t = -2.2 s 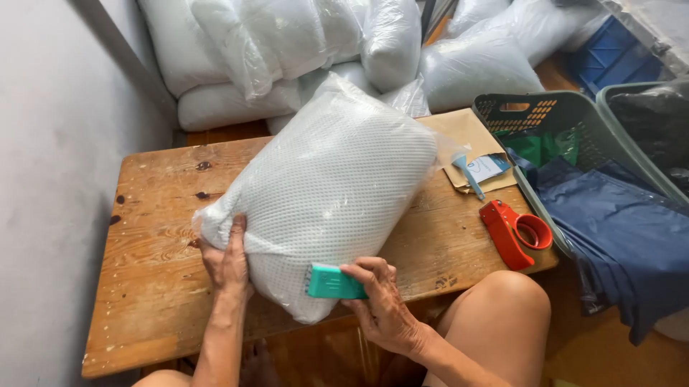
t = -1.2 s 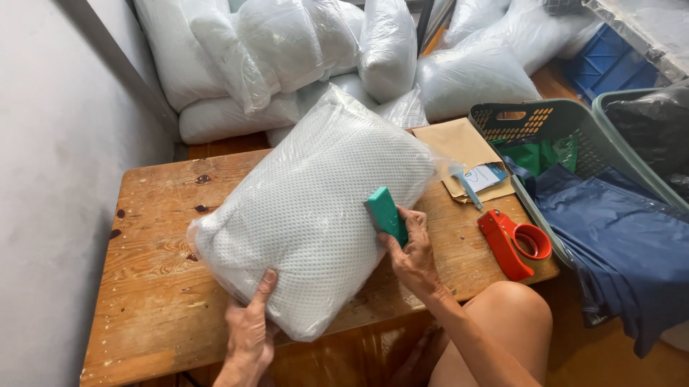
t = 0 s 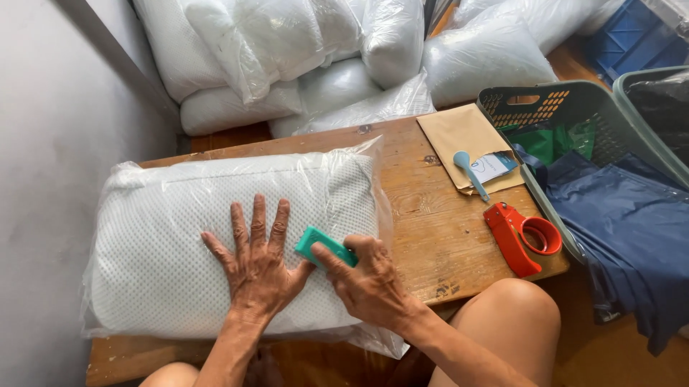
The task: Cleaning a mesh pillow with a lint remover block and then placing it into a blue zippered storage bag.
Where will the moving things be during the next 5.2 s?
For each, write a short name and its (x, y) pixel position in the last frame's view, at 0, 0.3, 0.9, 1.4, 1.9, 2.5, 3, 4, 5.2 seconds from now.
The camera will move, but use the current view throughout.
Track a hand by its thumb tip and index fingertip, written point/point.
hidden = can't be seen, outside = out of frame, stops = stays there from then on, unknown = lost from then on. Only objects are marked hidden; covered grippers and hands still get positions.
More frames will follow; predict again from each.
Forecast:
white mesh pillow in clear plastic wrap: (237, 243) (235, 246) (229, 253) (230, 249) (236, 246) (234, 243) (238, 234) (232, 237) (263, 245)
teal lint remover block: (324, 249) (384, 190) (335, 147) (401, 148) (366, 377) (348, 264) (340, 303) (359, 259) (293, 320)
left hand: (320, 257)/(284, 201) (330, 264)/(287, 211) (337, 276)/(292, 226) (334, 274)/(290, 219) (327, 260)/(288, 207) (312, 228)/(292, 194) (313, 210)/(293, 177) (309, 225)/(285, 183) (237, 259)/(214, 211)
right hand: (339, 270)/(320, 247) (385, 204)/(398, 173) (335, 164)/(326, 132) (398, 157)/(415, 129) (378, 369)/(358, 367) (366, 269)/(348, 247) (346, 307)/(337, 291) (357, 277)/(371, 240) (306, 333)/(308, 305)

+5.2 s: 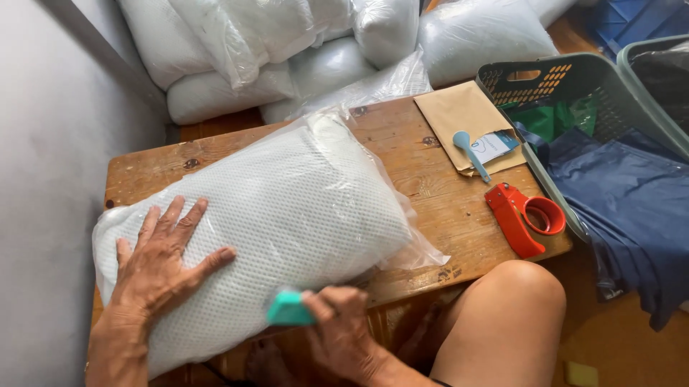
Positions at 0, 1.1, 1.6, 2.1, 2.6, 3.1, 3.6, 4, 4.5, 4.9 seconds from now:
white mesh pillow in clear plastic wrap: (258, 234) (255, 238) (261, 233) (253, 225) (275, 199) (275, 194) (293, 230) (285, 240) (296, 222) (305, 239)
teal lint remover block: (293, 310) (368, 240) outside (394, 160) (437, 153) (229, 252) (246, 264) (430, 142) (236, 295) (322, 278)
left hand: (231, 250)/(205, 201) (124, 280)/(90, 258) (109, 269)/(90, 277) (137, 230)/(122, 233) (218, 296)/(109, 243) (202, 317)/(112, 255) (226, 314)/(152, 250) (224, 316)/(165, 257) (99, 336)/(146, 243) (208, 298)/(139, 273)
right hand: (307, 322)/(307, 293) (350, 253)/(380, 229) outside/(196, 386) (390, 158)/(393, 156) (427, 152)/(449, 133) (245, 257)/(228, 239) (262, 279)/(246, 245) (426, 150)/(451, 120) (248, 315)/(242, 275) (325, 293)/(335, 254)

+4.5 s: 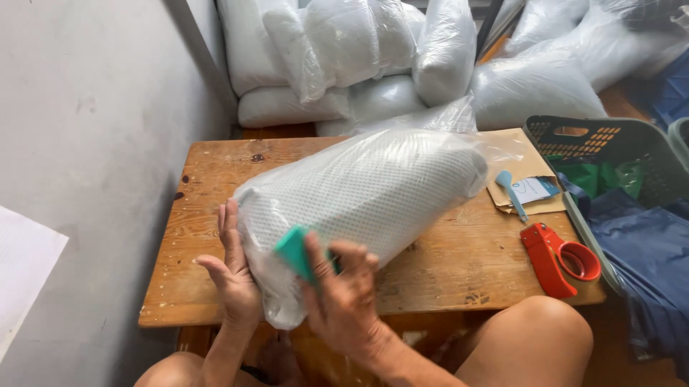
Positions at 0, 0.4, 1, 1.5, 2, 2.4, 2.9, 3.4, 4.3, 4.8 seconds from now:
white mesh pillow in clear plastic wrap: (355, 210) (354, 230) (338, 220) (333, 221) (336, 219) (339, 217) (345, 214) (344, 222) (342, 221) (342, 230)
teal lint remover block: (303, 254) (372, 257) (394, 230) (424, 184) (470, 193) (445, 216) (345, 252) (445, 178) (398, 154) (438, 169)
left hand: (199, 259)/(233, 203) (271, 258)/(213, 231) (259, 233)/(211, 180) (332, 258)/(308, 204) (333, 253)/(309, 202) (330, 250)/(314, 196) (339, 277)/(308, 212) (344, 284)/(314, 218) (361, 264)/(309, 201) (359, 254)/(303, 186)
right hand: (305, 276)/(315, 235) (370, 272)/(389, 237) (389, 244)/(413, 209) (416, 198)/(426, 168) (468, 200)/(491, 174) (433, 221)/(456, 202) (340, 270)/(336, 246) (446, 182)/(446, 172) (397, 165)/(401, 139) (442, 168)/(436, 167)

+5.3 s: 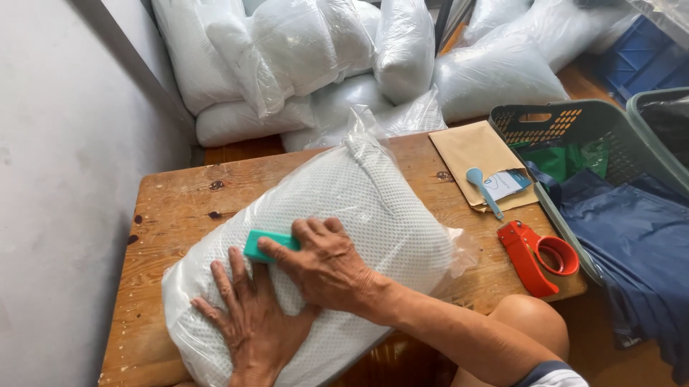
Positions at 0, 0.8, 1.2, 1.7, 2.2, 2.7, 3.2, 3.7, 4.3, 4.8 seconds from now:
white mesh pillow in clear plastic wrap: (310, 267) (294, 273) (291, 276) (295, 272) (299, 259) (296, 262) (293, 266) (299, 267) (303, 260) (306, 258)
teal lint remover block: (270, 246) (373, 130) (331, 152) (321, 153) (285, 249) (347, 150) (310, 167) (265, 189) (290, 265) (362, 220)
left hand: (325, 300)/(255, 251) (336, 303)/(253, 251) (338, 307)/(254, 256) (337, 308)/(254, 259) (336, 302)/(252, 257) (338, 304)/(251, 258) (340, 307)/(249, 259) (337, 311)/(242, 268) (328, 299)/(246, 259) (332, 303)/(246, 256)
right hand: (285, 259)/(262, 241) (373, 141)/(385, 116) (344, 161)/(348, 174) (324, 162)/(340, 170) (306, 257)/(275, 243) (358, 150)/(348, 150) (317, 164)/(322, 177) (261, 189)/(276, 199) (309, 282)/(278, 264) (398, 207)/(391, 209)

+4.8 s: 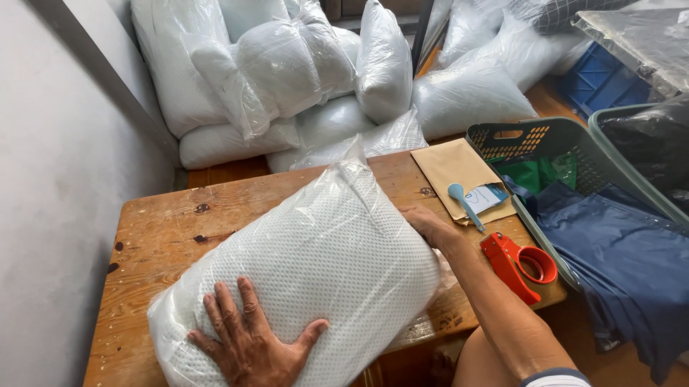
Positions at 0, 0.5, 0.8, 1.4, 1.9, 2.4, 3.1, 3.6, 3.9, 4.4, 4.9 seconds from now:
teal lint remover block: (352, 237) (397, 204) (309, 263) (407, 223) (326, 306) (403, 209) (344, 293) (423, 213) (329, 314) (425, 220) (404, 238)
left hand: (327, 322)/(239, 279) (324, 319)/(241, 276) (322, 320)/(238, 277) (320, 319)/(238, 273) (330, 352)/(261, 278) (331, 348)/(262, 273) (312, 338)/(247, 256) (302, 332)/(245, 253) (289, 321)/(242, 245) (296, 321)/(243, 245) (293, 314)/(242, 241)
right hand: (386, 222)/(380, 224) (400, 208)/(399, 202) (316, 283)/(305, 259) (408, 221)/(397, 227) (331, 329)/(321, 303) (409, 216)/(410, 204) (350, 307)/(343, 288) (429, 221)/(428, 205) (333, 325)/(321, 314) (430, 224)/(432, 217) (398, 250)/(413, 227)

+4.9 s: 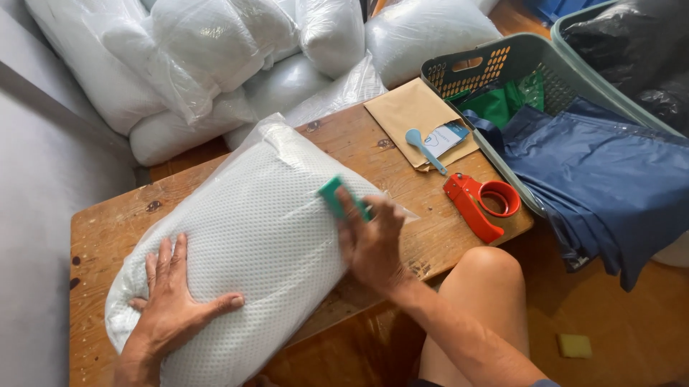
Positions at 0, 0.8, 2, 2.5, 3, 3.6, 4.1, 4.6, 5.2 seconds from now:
white mesh pillow in clear plastic wrap: (242, 256) (242, 249) (244, 252) (252, 245) (247, 242) (243, 241) (246, 250) (239, 255) (245, 251)
teal lint remover block: (341, 200) (384, 181) (353, 177) (331, 240) (284, 352) (247, 373) (218, 341) (228, 228) (196, 234)
left hand: (242, 297)/(180, 234) (232, 277)/(177, 226) (142, 341)/(145, 323) (146, 315)/(152, 312) (160, 323)/(159, 314) (164, 376)/(170, 342) (179, 367)/(177, 344) (196, 357)/(181, 344) (205, 349)/(186, 340)
right hand: (339, 214)/(345, 188) (374, 189)/(398, 168) (349, 192)/(369, 159) (330, 257)/(344, 221) (307, 343)/(278, 342) (265, 382)/(239, 361) (242, 348)/(207, 322) (230, 242)/(232, 204) (200, 251)/(193, 208)

